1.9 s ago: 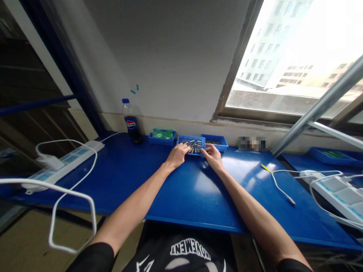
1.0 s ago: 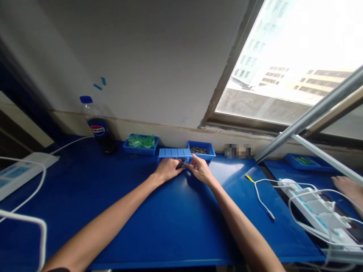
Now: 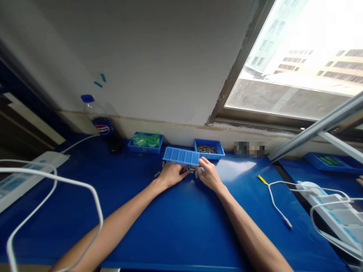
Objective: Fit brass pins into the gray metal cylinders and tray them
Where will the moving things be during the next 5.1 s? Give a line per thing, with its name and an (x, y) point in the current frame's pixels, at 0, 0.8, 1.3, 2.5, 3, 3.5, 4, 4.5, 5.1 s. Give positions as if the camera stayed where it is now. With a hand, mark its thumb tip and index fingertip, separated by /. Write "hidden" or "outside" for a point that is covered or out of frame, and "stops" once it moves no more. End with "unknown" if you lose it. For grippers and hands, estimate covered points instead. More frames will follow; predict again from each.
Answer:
blue plastic tray: (181, 157) (181, 202) (171, 182) (164, 187) stops
blue plastic tray: (209, 149) (209, 149) (209, 149) (215, 151) (212, 147) (176, 154) (170, 153) (174, 158) (174, 159)
bunch of gray metal cylinders: (189, 170) (184, 174) (190, 175) (192, 180) (192, 183) (183, 202) stops
bunch of brass pins: (206, 149) hidden hidden (213, 152) (212, 149) (178, 155) hidden hidden hidden
left hand: (189, 173)/(183, 176) (170, 162)/(169, 160) (189, 169)/(185, 159) (186, 172)/(189, 164) (194, 175)/(196, 165) (183, 167)/(180, 151) (173, 160)/(170, 155) (181, 167)/(175, 152) (181, 168)/(176, 150)
right hand: (196, 166)/(196, 169) (198, 164)/(198, 160) (192, 144)/(198, 145) (213, 158)/(219, 160) (212, 154)/(219, 157) (189, 172)/(190, 160) (188, 169)/(190, 155) (192, 166)/(191, 157) (186, 166)/(190, 158)

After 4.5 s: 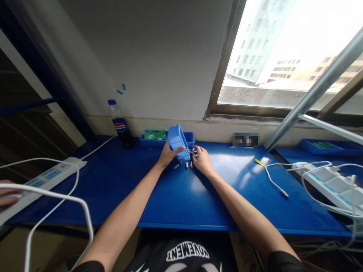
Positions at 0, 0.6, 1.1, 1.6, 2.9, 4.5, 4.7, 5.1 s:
blue plastic tray: (178, 144) (178, 144) (185, 145) (190, 142) (209, 130) (207, 141) stops
left hand: (184, 147)/(179, 140) (185, 148)/(179, 138) (190, 153)/(183, 137) (195, 151)/(185, 132) (177, 144)/(179, 139) (179, 146)/(179, 143) (178, 146)/(177, 146) (167, 155)/(166, 158)
right hand: (194, 154)/(193, 147) (189, 155)/(192, 148) (195, 150)/(193, 148) (199, 149)/(195, 148) (214, 140)/(216, 138) (189, 140)/(185, 138) (176, 138)/(174, 135) (159, 143)/(159, 140)

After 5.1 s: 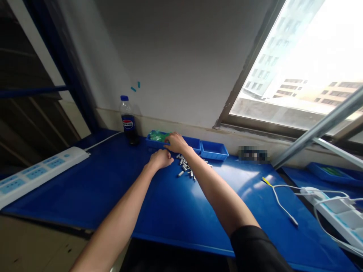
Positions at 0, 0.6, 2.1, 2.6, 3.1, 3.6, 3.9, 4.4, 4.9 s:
blue plastic tray: (159, 141) (150, 128) (213, 151) (181, 145) (160, 141) (157, 130) (155, 139) (161, 140) (161, 140)
bunch of green plastic bags: (159, 136) (151, 122) (205, 165) (188, 165) stops
left hand: (172, 159)/(170, 162) (176, 150)/(171, 144) (208, 161)/(202, 140) (181, 142)/(176, 133) (156, 137)/(149, 134) (157, 140)/(161, 144) (167, 153)/(169, 157) (169, 150)/(169, 142) (172, 150)/(172, 142)
right hand: (165, 146)/(165, 143) (165, 134)/(167, 132) unknown

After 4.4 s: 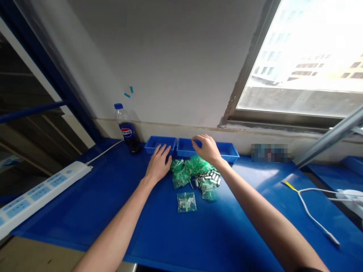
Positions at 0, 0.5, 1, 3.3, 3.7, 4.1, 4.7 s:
clear green bag of parts: (187, 202) (187, 202) (187, 202) (192, 187) stops
small green plastic bag: hidden hidden hidden hidden hidden (204, 162) (197, 151)
left hand: (171, 156)/(171, 147) (174, 156)/(174, 146) (191, 206)/(196, 175) (202, 160)/(200, 161) (192, 160)/(188, 162) (201, 168)/(203, 161) (196, 152)/(196, 150)
right hand: (194, 143)/(191, 142) (209, 150)/(209, 149) (213, 184)/(217, 171) (222, 147)/(220, 147) (214, 167)/(218, 168) (216, 166)/(219, 164) (202, 157)/(214, 154)

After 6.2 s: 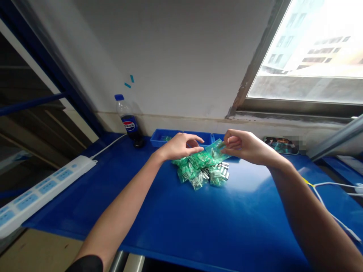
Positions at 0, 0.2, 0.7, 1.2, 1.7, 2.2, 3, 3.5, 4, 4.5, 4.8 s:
small green plastic bag: (216, 148) (208, 143) (180, 133) (168, 139) (168, 139) hidden hidden hidden hidden hidden hidden
small green plastic bag: hidden hidden hidden hidden (206, 158) (206, 145) (170, 139) (170, 139) hidden hidden hidden
small green plastic bag: hidden hidden hidden hidden hidden hidden hidden (205, 158) (208, 150) (200, 144) (174, 130)
left hand: (204, 150)/(204, 145) (205, 150)/(203, 147) (180, 136)/(177, 137) (200, 158)/(200, 149) (201, 156)/(204, 155) (204, 147)/(204, 142) (200, 155)/(201, 150) (201, 162)/(205, 154) (205, 154)/(204, 149) (196, 144)/(196, 142) (176, 132)/(177, 130)
right hand: (221, 152)/(227, 147) (213, 150)/(223, 143) (209, 147)/(217, 146) (213, 164)/(211, 154) (212, 161)/(209, 151) (208, 151)/(209, 150) (216, 161)/(212, 151) (216, 156)/(214, 151) (216, 149)/(213, 142) (208, 149)/(209, 144) (208, 151)/(208, 148)

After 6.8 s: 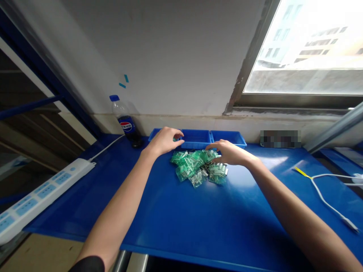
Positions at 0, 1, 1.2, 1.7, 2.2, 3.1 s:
small green plastic bag: (212, 155) (212, 152) (216, 148) (206, 147) (204, 146) (173, 137)
left hand: (184, 142)/(184, 139) (195, 152)/(197, 148) (195, 151)/(197, 148) (199, 155)/(200, 151) (201, 147)/(198, 148) (173, 133)/(170, 131)
right hand: (213, 160)/(206, 150) (217, 154)/(206, 149) (219, 150)/(208, 147) (211, 150)/(209, 144) (208, 153)/(208, 147) (205, 155)/(204, 152)

